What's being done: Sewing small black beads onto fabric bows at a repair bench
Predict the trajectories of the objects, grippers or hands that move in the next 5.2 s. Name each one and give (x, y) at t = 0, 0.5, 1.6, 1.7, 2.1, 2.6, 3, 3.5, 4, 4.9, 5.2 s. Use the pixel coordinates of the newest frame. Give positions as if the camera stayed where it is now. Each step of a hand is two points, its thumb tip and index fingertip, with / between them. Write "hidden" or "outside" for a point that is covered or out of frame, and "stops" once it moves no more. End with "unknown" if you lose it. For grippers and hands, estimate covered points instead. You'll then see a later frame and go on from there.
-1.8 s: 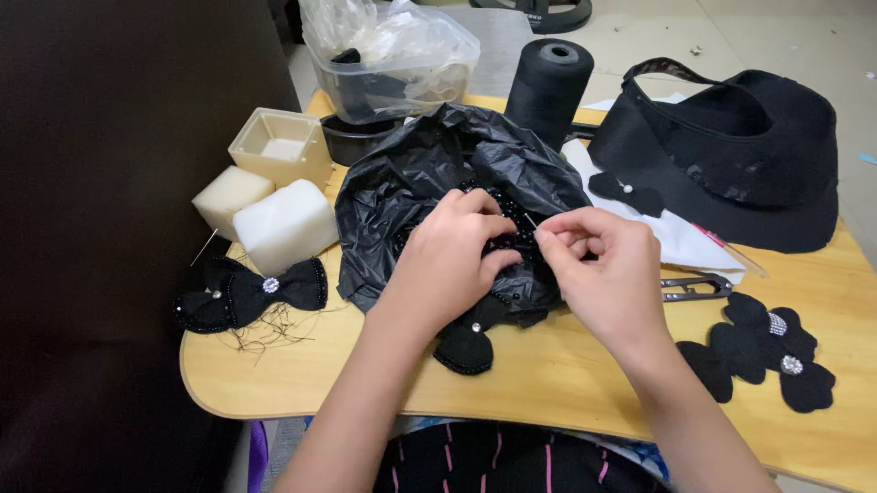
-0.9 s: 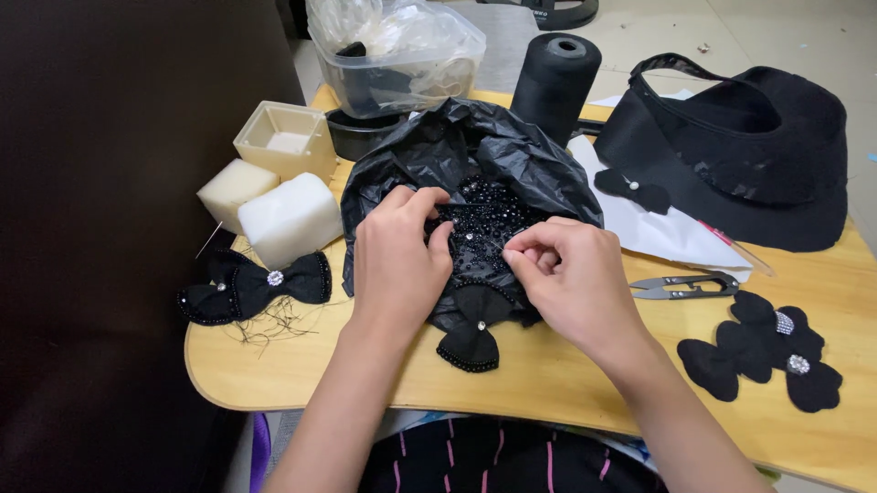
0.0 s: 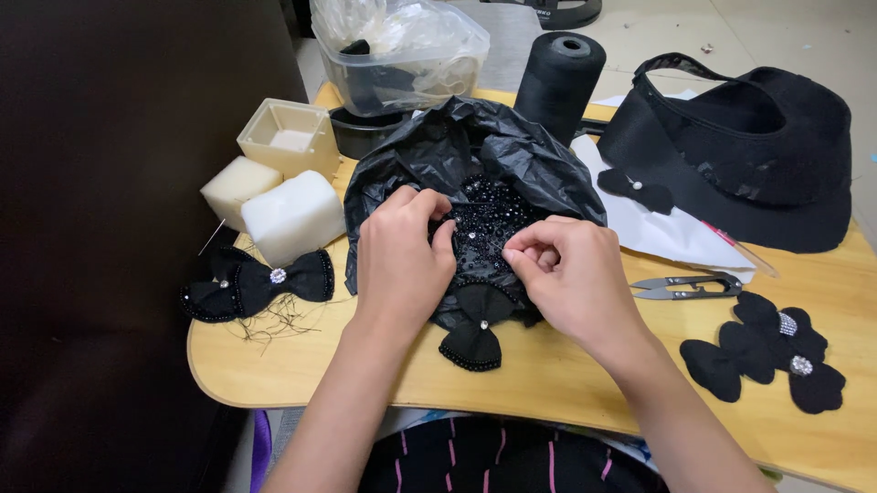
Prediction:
thin sewing needle: (499, 248) (499, 247) (495, 240) (493, 244) (492, 245) (490, 235) (485, 255) (488, 264) (488, 263) (485, 260) (483, 257)
right hand: (516, 258)/(509, 254) (515, 256)/(510, 252) (515, 247)/(506, 245) (511, 249)/(502, 248) (508, 251)/(500, 252) (501, 238)/(482, 226) (509, 262)/(500, 265) (511, 271)/(496, 274) (508, 272)/(496, 275) stops

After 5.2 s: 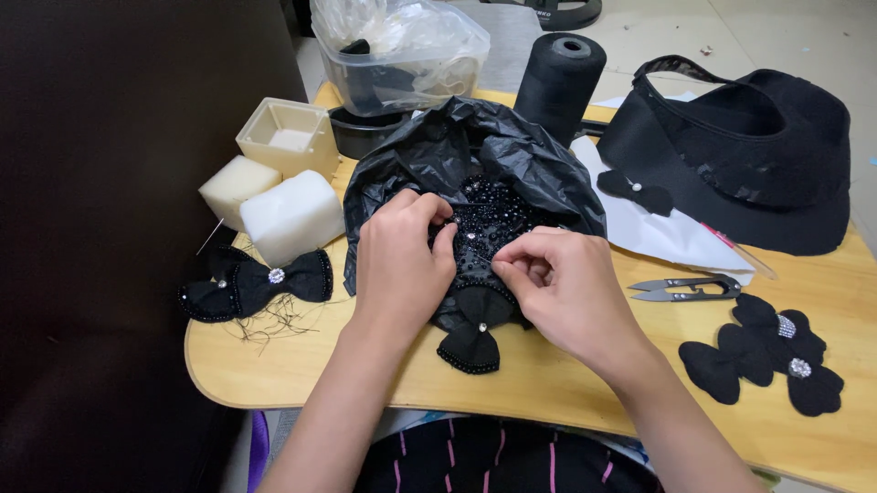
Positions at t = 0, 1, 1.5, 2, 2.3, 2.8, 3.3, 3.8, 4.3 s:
thin sewing needle: (484, 256) (477, 256) (471, 257) (470, 252) (470, 240) (483, 205) hidden hidden hidden
left hand: (448, 226)/(449, 217) (448, 226)/(448, 216) (448, 228)/(448, 219) (446, 227)/(448, 218) (428, 216)/(443, 214) (454, 212)/(465, 202) (505, 191)/(514, 187) (525, 211)/(534, 215) (517, 247)/(516, 266)
right hand: (505, 267)/(493, 269) (492, 261)/(481, 260) (488, 261)/(480, 261) (486, 259)/(477, 256) (486, 248)/(480, 244) (509, 201)/(493, 197) (520, 192)/(503, 202) (530, 194)/(529, 195) (695, 134)/(673, 160)

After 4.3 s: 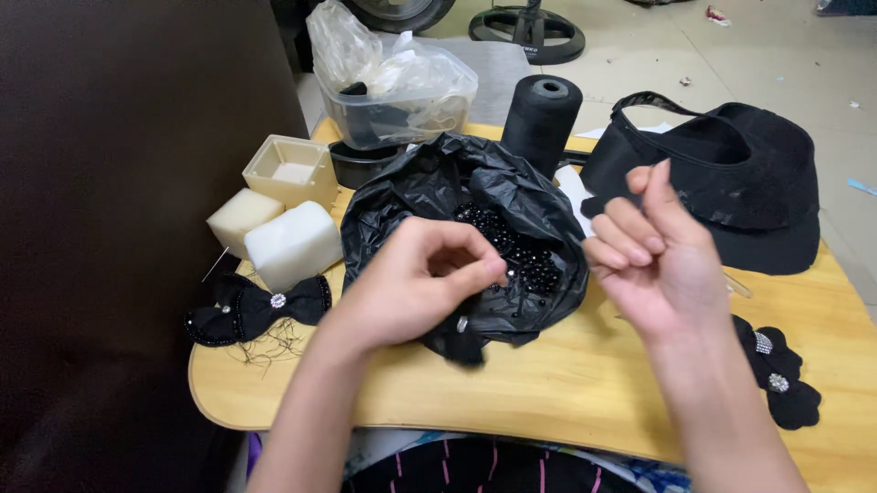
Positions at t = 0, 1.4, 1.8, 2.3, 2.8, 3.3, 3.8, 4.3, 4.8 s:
black beaded fabric bow with small rhinestone: (459, 330) (425, 333) (440, 326) (476, 244) (487, 232) (492, 265) (494, 263) (496, 225) (486, 223)
left hand: (505, 267)/(504, 285) (460, 264)/(459, 282) (461, 290)/(461, 285) (471, 228)/(474, 216) (491, 238)/(483, 231) (495, 230)/(497, 249) (479, 251)/(490, 244) (479, 231)/(479, 230) (478, 231)/(483, 230)
right hand: (661, 163)/(642, 186) (484, 275)/(481, 290) (490, 272)/(481, 283) (491, 242)/(484, 246) (502, 240)/(493, 247) (488, 267)/(471, 275) (494, 274)/(478, 277) (507, 259)/(496, 258) (510, 240)/(516, 226)

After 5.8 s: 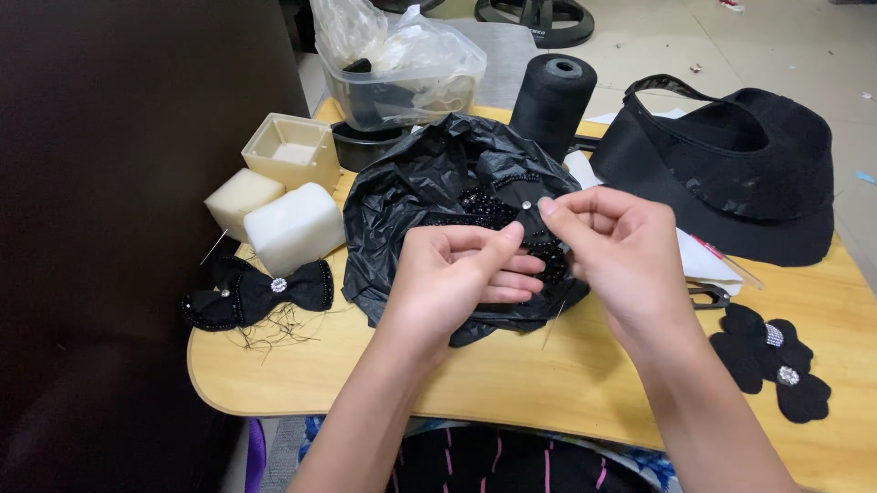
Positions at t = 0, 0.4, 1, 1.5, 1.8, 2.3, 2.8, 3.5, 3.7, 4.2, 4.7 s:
black beaded fabric bow with small rhinestone: (526, 210) (488, 221) (504, 224) (510, 220) (505, 221) (469, 209) (455, 202) (427, 196) stops
thin sewing needle: hidden hidden hidden hidden hidden hidden hidden (480, 206) (468, 222) stops
left hand: (521, 226)/(531, 248) (484, 229)/(500, 236) (500, 232)/(516, 245) (524, 258)/(515, 274) (515, 258)/(510, 266) (463, 240)/(460, 254) (453, 235)/(455, 251) (452, 218)/(453, 243) (451, 219)/(460, 232) stops
right hand: (544, 208)/(544, 208) (520, 231)/(514, 213) (517, 230)/(521, 246) (522, 226)/(526, 243) (521, 230)/(523, 241) (552, 223)/(556, 234) (630, 172)/(633, 191) (487, 222)/(479, 235) (474, 228)/(477, 247) (470, 233)/(472, 252) (474, 233)/(474, 255)

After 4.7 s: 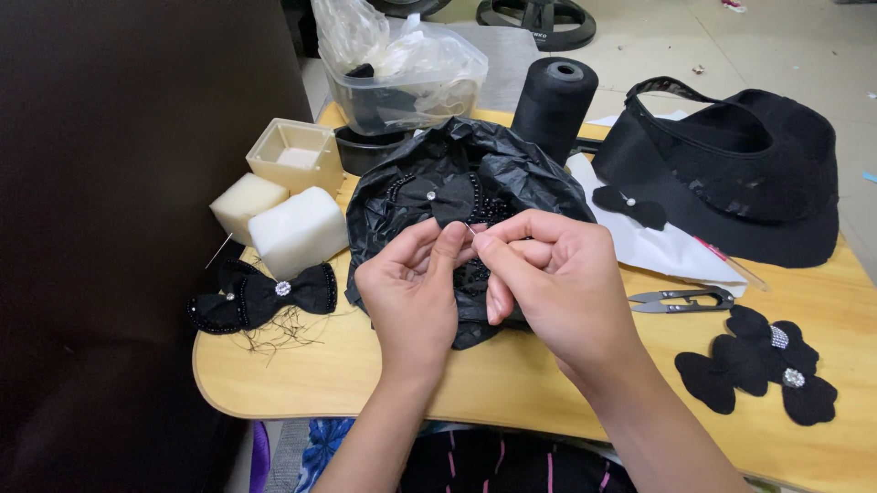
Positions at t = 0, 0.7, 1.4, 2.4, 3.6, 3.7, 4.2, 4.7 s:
black beaded fabric bow with small rhinestone: (433, 197) (438, 199) (442, 206) (530, 239) (513, 235) (498, 220) (495, 228) (492, 166)
left hand: (458, 225)/(464, 232) (463, 226)/(467, 229) (464, 227)/(472, 221) (473, 208)/(500, 200) (474, 209)/(489, 210) (463, 212)/(483, 207) (478, 217)/(491, 212) (481, 202)/(485, 192)
right hand: (476, 236)/(476, 258) (479, 237)/(479, 256) (480, 236)/(483, 256) (499, 241)/(499, 233) (496, 247)/(486, 226) (495, 234)/(480, 227) (492, 250)/(484, 231) (499, 180)/(501, 209)

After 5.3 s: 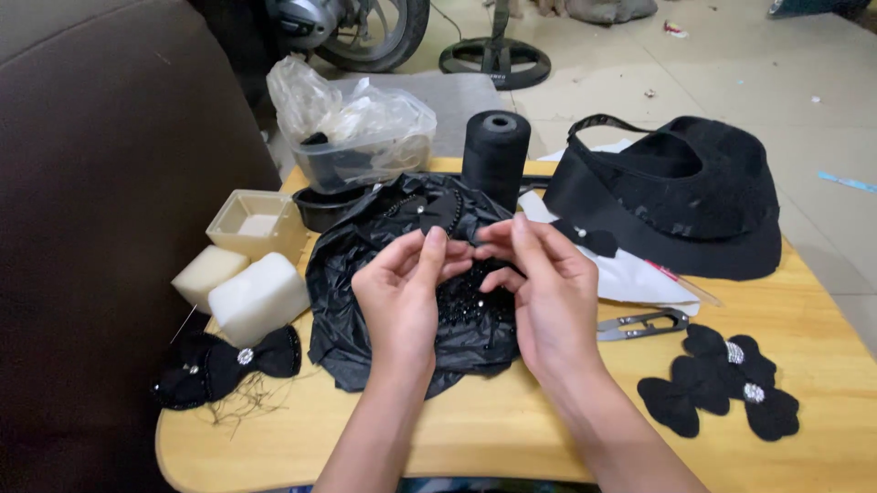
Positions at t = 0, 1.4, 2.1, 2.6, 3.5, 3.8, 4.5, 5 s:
black beaded fabric bow with small rhinestone: (425, 212) (477, 236) (461, 243) (543, 220) (517, 225) (511, 230) (502, 259) (495, 277)
left hand: (439, 230)/(447, 232) (474, 256)/(488, 259) (466, 254)/(474, 263) (538, 229)/(541, 230) (531, 259)/(531, 255) (526, 256)/(523, 254) (511, 251)/(494, 226) (511, 320)/(509, 281)
right hand: (516, 220)/(492, 228) (502, 237)/(494, 249) (632, 195)/(620, 205) (592, 202)/(565, 222) (540, 240)/(535, 246) (535, 253)/(531, 253) (522, 277)/(521, 281) (510, 294)/(503, 293)

